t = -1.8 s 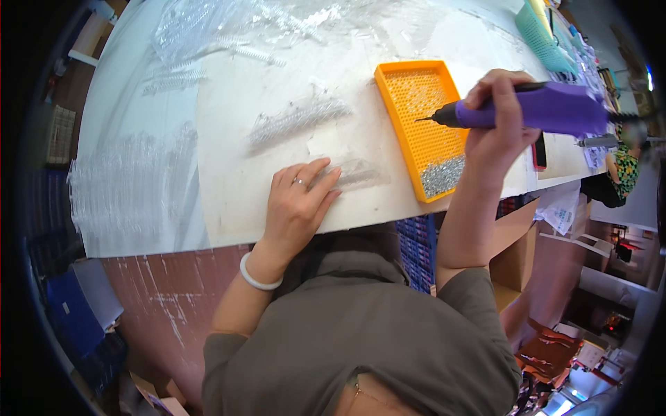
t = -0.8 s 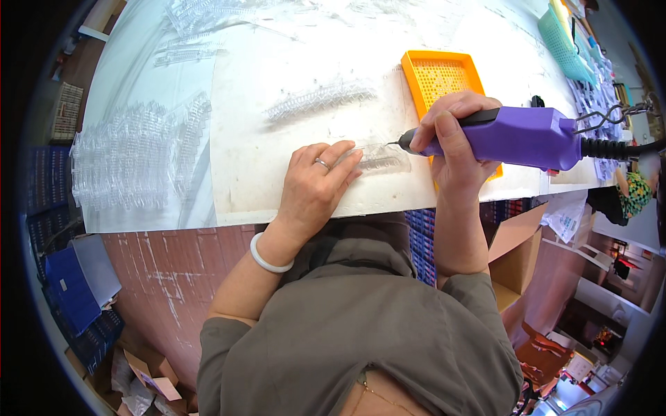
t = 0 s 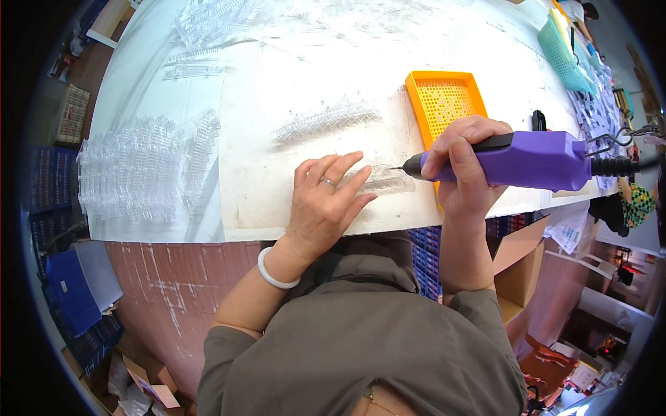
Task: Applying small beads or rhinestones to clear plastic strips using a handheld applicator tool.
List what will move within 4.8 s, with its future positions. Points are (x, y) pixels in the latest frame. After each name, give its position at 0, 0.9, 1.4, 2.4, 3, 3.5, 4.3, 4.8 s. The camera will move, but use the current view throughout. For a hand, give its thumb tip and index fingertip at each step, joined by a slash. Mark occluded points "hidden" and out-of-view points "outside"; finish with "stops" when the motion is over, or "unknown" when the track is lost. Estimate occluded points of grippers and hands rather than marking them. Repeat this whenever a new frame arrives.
purple electric screwdriver: (505, 161) (514, 174) (501, 156) (477, 128) (566, 181) (557, 155) (504, 113) (489, 102)
orange perforated screw tray: (453, 133) (453, 133) (453, 133) (453, 133) (453, 133) (448, 139) (436, 135) (436, 135)
small bunch of clear plastic strips: (370, 181) (377, 177) (368, 179) hidden (363, 182) (336, 187) (357, 179) (358, 178)
left hand: (364, 196)/(366, 174) (377, 188)/(374, 181) (358, 199)/(369, 187) unknown
right hand: (450, 144)/(466, 132) (446, 156)/(463, 159) (433, 135)/(442, 134) (407, 128)/(415, 122) (524, 157)/(538, 149) (515, 123)/(523, 122) (457, 96)/(460, 92) (433, 94)/(436, 92)

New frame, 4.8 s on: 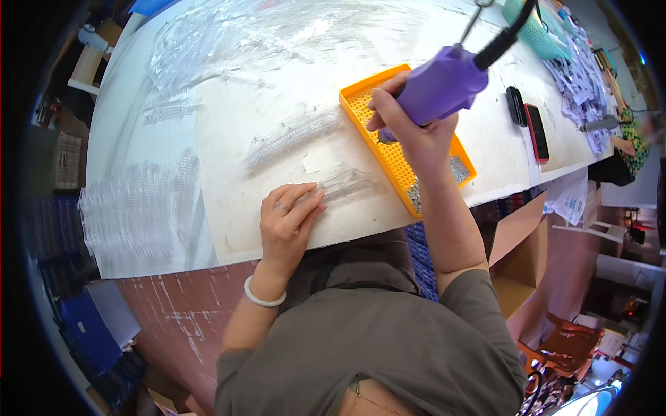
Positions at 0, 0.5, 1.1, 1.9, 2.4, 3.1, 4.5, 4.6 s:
purple electric screwdriver: (435, 92) (450, 131) (389, 153) (390, 150) (378, 145) (352, 133) (462, 87) (460, 84)
small bunch of clear plastic strips: (331, 189) (329, 189) (321, 203) (329, 196) (328, 194) (329, 194) (326, 191) (326, 190)
left hand: (319, 206)/(318, 194) (322, 205)/(322, 192) (318, 205)/(313, 193) (324, 211)/(321, 200) (320, 207)/(320, 199) (317, 208)/(320, 199) (296, 227)/(312, 203) (296, 227)/(312, 203)
right hand: (376, 97)/(378, 94) (392, 122)/(400, 113) (338, 152)/(352, 137) (329, 141)/(339, 140) (316, 149)/(321, 147) (290, 159)/(298, 151) (413, 74)/(416, 73) (411, 73)/(414, 72)

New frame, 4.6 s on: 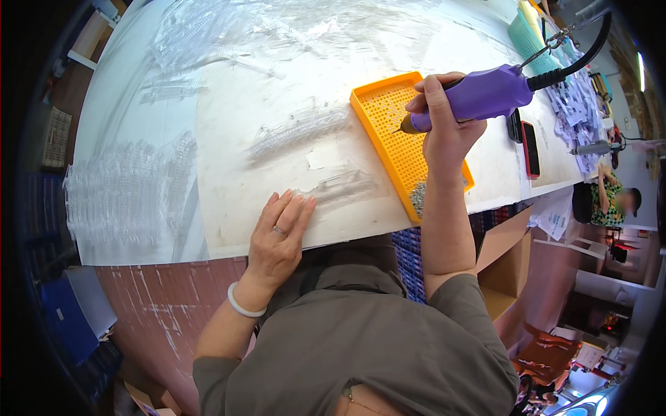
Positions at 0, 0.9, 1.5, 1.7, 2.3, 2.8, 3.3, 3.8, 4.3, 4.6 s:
purple electric screwdriver: (475, 98) (472, 98) (487, 120) (453, 132) (416, 167) (401, 172) (391, 175) (351, 149) (335, 150) (324, 142)
small bunch of clear plastic strips: (327, 188) (329, 191) (322, 191) (320, 194) (313, 203) stops
left hand: (293, 224)/(313, 201) (295, 222)/(311, 200) (296, 221)/(311, 200) (306, 218)/(311, 200) (304, 206)/(299, 202) (302, 213)/(302, 206) (303, 216)/(301, 203) (298, 222)/(307, 199) (300, 223)/(309, 201) (305, 224)/(304, 200)
right hand: (429, 82)/(432, 81) (431, 82)/(434, 82) (455, 90)/(463, 94) (416, 111)/(424, 102) (359, 160)/(378, 137) (348, 169)/(363, 151) (328, 173)/(346, 169) (284, 157)/(292, 158) (273, 158)/(283, 154) (261, 169)/(271, 170)

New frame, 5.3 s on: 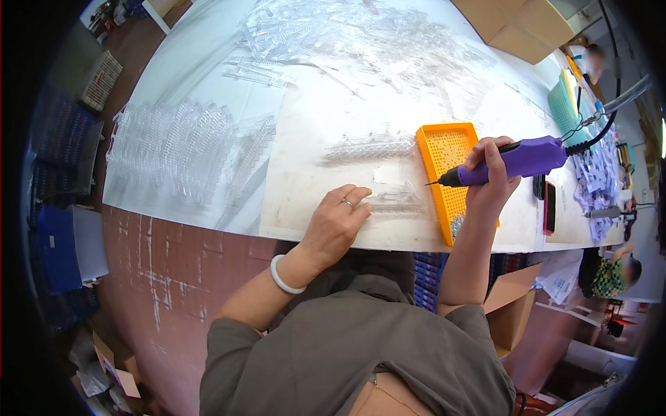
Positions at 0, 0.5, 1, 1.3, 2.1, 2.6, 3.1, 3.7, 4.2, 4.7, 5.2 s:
purple electric screwdriver: (510, 162) (466, 150) (522, 199) (512, 210) (498, 205) (478, 206) (460, 205) (480, 207) (491, 212) (501, 216) (498, 215)
small bunch of clear plastic strips: (379, 201) (375, 203) (379, 195) (371, 146) hidden hidden hidden hidden hidden hidden hidden
stack of clear plastic strips with screws: (369, 150) (369, 150) (369, 150) (372, 137) (359, 105) stops
bunch of clear plastic strips: (250, 158) (250, 158) (250, 158) (250, 158) (250, 158) (250, 158) (250, 158) (250, 158) (298, 177) (382, 218) (366, 222)
left hand: (363, 216)/(368, 206) (356, 214)/(368, 201) (363, 205)/(371, 193) (350, 155)/(354, 138) (355, 110)/(355, 80) outside (260, 219)/(268, 182) (238, 173)/(227, 154) (291, 190)/(290, 162) (369, 229)/(388, 209) (359, 165)/(369, 138)
right hand: (492, 144)/(493, 143) (414, 147)/(421, 144) (493, 181)/(502, 179) (480, 195)/(490, 194) (463, 193)/(472, 191) (439, 201)/(447, 196) (421, 203)/(429, 200) (450, 197)/(462, 190) (457, 199)/(468, 193) (467, 201)/(476, 200) (462, 202)/(472, 199)

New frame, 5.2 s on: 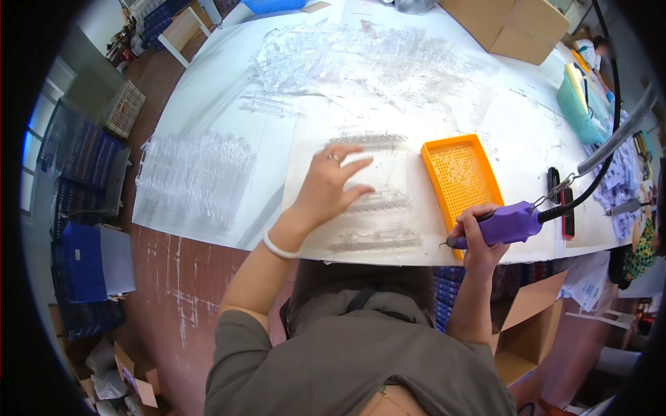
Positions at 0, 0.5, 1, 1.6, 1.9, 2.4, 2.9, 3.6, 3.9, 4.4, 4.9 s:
purple electric screwdriver: (499, 226) (499, 226) (492, 219) (501, 219) (499, 219) (503, 222) (541, 212) (516, 142) stops
stack of clear plastic strips with screws: (367, 139) (376, 117) (368, 116) (361, 121) stops
thin bunch of clear plastic strips: hidden hidden hidden (216, 183) (214, 173) (342, 172) (369, 189) (366, 178) (368, 180) (370, 182) (374, 185)
left hand: (365, 190)/(372, 163) (370, 121)/(377, 104) (363, 121)/(373, 96) (223, 176)/(208, 165) (208, 183)/(198, 171) (326, 182)/(328, 162) (356, 198)/(360, 185) (349, 187)/(355, 176) (348, 190)/(356, 179) (352, 193)/(359, 182) (356, 195)/(362, 185)
right hand: (463, 217)/(472, 213) (464, 217)/(473, 213) (462, 213)/(471, 208) (474, 209)/(480, 204) (465, 212)/(472, 207) (465, 213)/(473, 209) (506, 195)/(513, 191) (484, 135)/(485, 131) stops

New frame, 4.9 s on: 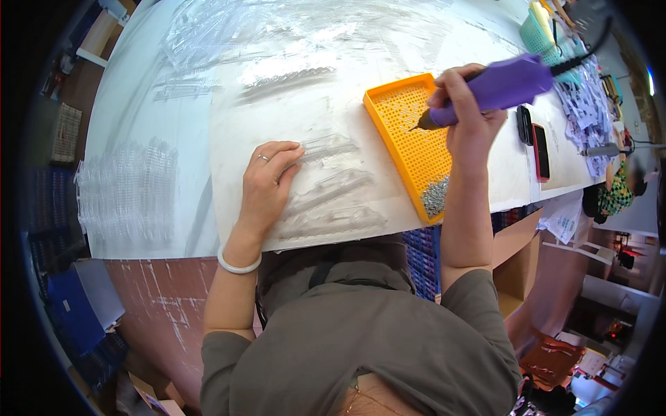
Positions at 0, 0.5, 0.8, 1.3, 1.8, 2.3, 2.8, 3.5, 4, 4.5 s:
purple electric screwdriver: (491, 89) (526, 112) (568, 165) (562, 168) (535, 151) (516, 142) (513, 141) (498, 122) (419, 82) (413, 80)
orange perforated screw tray: (419, 146) (419, 146) (426, 147) (438, 138) stops
bunch of clear plastic strips: (331, 220) (331, 220) (331, 220) (339, 220) (347, 220) stops
left hand: (294, 166)/(299, 154) (307, 164)/(312, 144) (383, 146)/(390, 136) (431, 180)/(428, 180) (345, 246)/(358, 232) (305, 187)/(297, 161) (319, 197)/(300, 163) (324, 200)/(303, 163) (328, 201)/(303, 161) (343, 207)/(312, 163)
right hand: (448, 76)/(451, 73) (481, 85)/(484, 82) (540, 133)/(542, 134) (527, 136)/(530, 141) (493, 128)/(493, 128) (475, 122)/(477, 122) (474, 121)/(473, 123) (451, 96)/(454, 98) (363, 79)/(364, 77) (349, 83)/(353, 81)

